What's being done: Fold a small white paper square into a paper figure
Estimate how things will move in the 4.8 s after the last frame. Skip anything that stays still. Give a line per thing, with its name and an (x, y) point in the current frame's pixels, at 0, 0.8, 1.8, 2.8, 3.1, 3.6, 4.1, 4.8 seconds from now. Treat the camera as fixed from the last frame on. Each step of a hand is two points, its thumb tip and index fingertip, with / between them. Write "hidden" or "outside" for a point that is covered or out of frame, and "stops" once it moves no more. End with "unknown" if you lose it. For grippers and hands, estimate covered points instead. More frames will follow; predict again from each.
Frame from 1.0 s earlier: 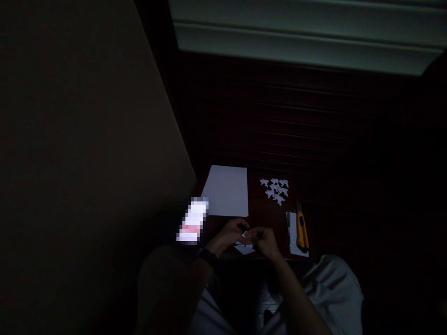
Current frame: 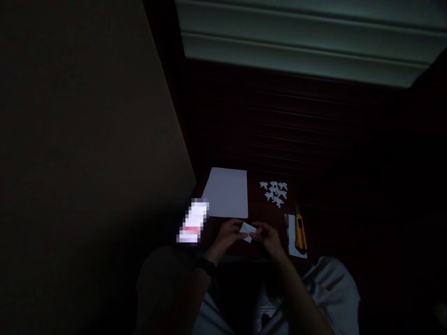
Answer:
small folded white paper: (248, 232) (246, 236) (246, 242) (244, 227) (245, 227) (246, 230) stops
left hand: (248, 235)/(245, 224) (248, 238)/(243, 228) (249, 245)/(244, 230) (249, 234)/(244, 221) (249, 234)/(245, 222) (245, 227)/(243, 217) (247, 235)/(247, 222) (246, 236)/(247, 223)
right hand: (253, 234)/(253, 225) (249, 242)/(249, 229) (249, 236)/(249, 234) (256, 228)/(257, 224) (253, 230)/(253, 226) (252, 232)/(252, 228) (252, 232)/(250, 227) (252, 236)/(249, 236)

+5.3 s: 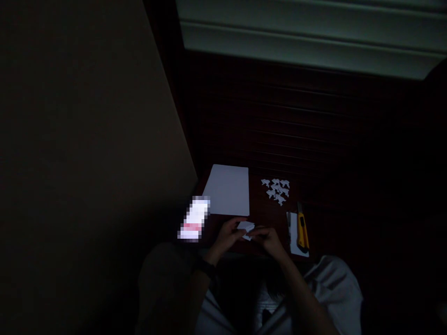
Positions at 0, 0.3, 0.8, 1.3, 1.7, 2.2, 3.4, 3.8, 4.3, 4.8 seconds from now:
small folded white paper: (246, 229) (246, 229) (245, 229) (244, 228) (244, 228) (248, 223) (249, 220) (248, 221) (247, 222) (251, 228)
left hand: (247, 231)/(247, 220) (248, 229)/(248, 220) (247, 227)/(247, 220) (245, 233)/(245, 219) (246, 232)/(245, 218) (247, 229)/(245, 217) (248, 227)/(251, 227) (252, 232)/(253, 226) (250, 231)/(251, 227) (253, 240)/(254, 235)
right hand: (253, 236)/(249, 235) (253, 237)/(248, 234) (252, 232)/(250, 231) (251, 233)/(249, 231) (251, 235)/(247, 232) (254, 228)/(252, 226) (253, 228)/(251, 224) (254, 230)/(251, 226) (254, 232)/(251, 228) (256, 236)/(253, 224)

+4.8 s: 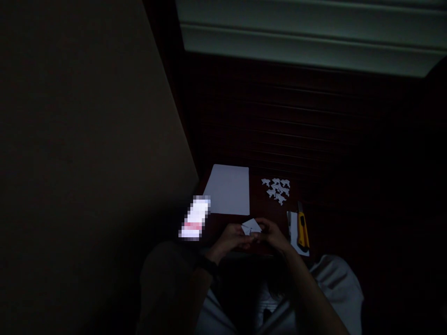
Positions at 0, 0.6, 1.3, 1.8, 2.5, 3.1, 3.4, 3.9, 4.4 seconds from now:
right hand: (256, 235)/(253, 223) (254, 236)/(250, 233) (253, 235)/(251, 231) (252, 235)/(250, 232) (251, 233)/(251, 228) (252, 235)/(251, 228) (252, 236)/(251, 226) (251, 233)/(253, 223) (252, 233)/(255, 221)

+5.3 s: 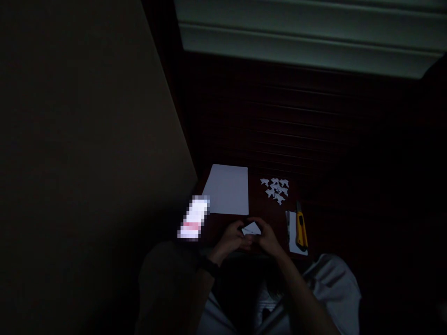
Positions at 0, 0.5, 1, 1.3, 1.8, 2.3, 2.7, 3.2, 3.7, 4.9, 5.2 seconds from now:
small folded white paper: (251, 229) (253, 230) (253, 229) (250, 226) (251, 226) (251, 230) (251, 231) (248, 235) (248, 241) (246, 235) (246, 237)
right hand: (251, 237)/(251, 220) (251, 235)/(251, 222) (251, 235)/(253, 220) (253, 234)/(256, 217) (252, 238)/(253, 220) (252, 239)/(253, 223) (252, 240)/(253, 223) (255, 234)/(254, 223) (253, 239)/(252, 226) (256, 238)/(254, 227) (256, 240)/(253, 232)

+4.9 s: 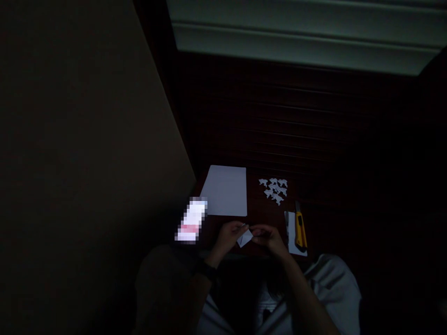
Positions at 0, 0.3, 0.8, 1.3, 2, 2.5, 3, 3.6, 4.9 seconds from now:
small folded white paper: (244, 237) (244, 239) (244, 241) (244, 243) (245, 240) (246, 241) (246, 245) (246, 247) (248, 248)
left hand: (247, 226)/(247, 230) (246, 226)/(249, 231) (246, 229)/(251, 229) (247, 232)/(250, 232) (246, 232)/(249, 227) (247, 235)/(249, 227) (245, 234)/(248, 233) (246, 232)/(247, 236) (249, 241)/(251, 237)
right hand: (254, 240)/(253, 229) (254, 241)/(251, 234) (251, 242)/(249, 236) (251, 245)/(248, 241) (251, 234)/(252, 234) (251, 232)/(252, 232) (249, 236)/(252, 233) (247, 241)/(252, 235) (249, 242)/(255, 235)

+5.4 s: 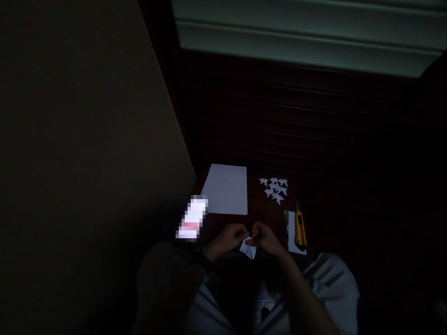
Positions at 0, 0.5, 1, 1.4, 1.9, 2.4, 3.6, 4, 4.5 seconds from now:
right hand: (248, 242)/(255, 235) (250, 241)/(253, 235) (248, 241)/(252, 232) (247, 241)/(251, 231) (248, 240)/(251, 233) (246, 244)/(249, 233) (247, 243)/(244, 227) stops

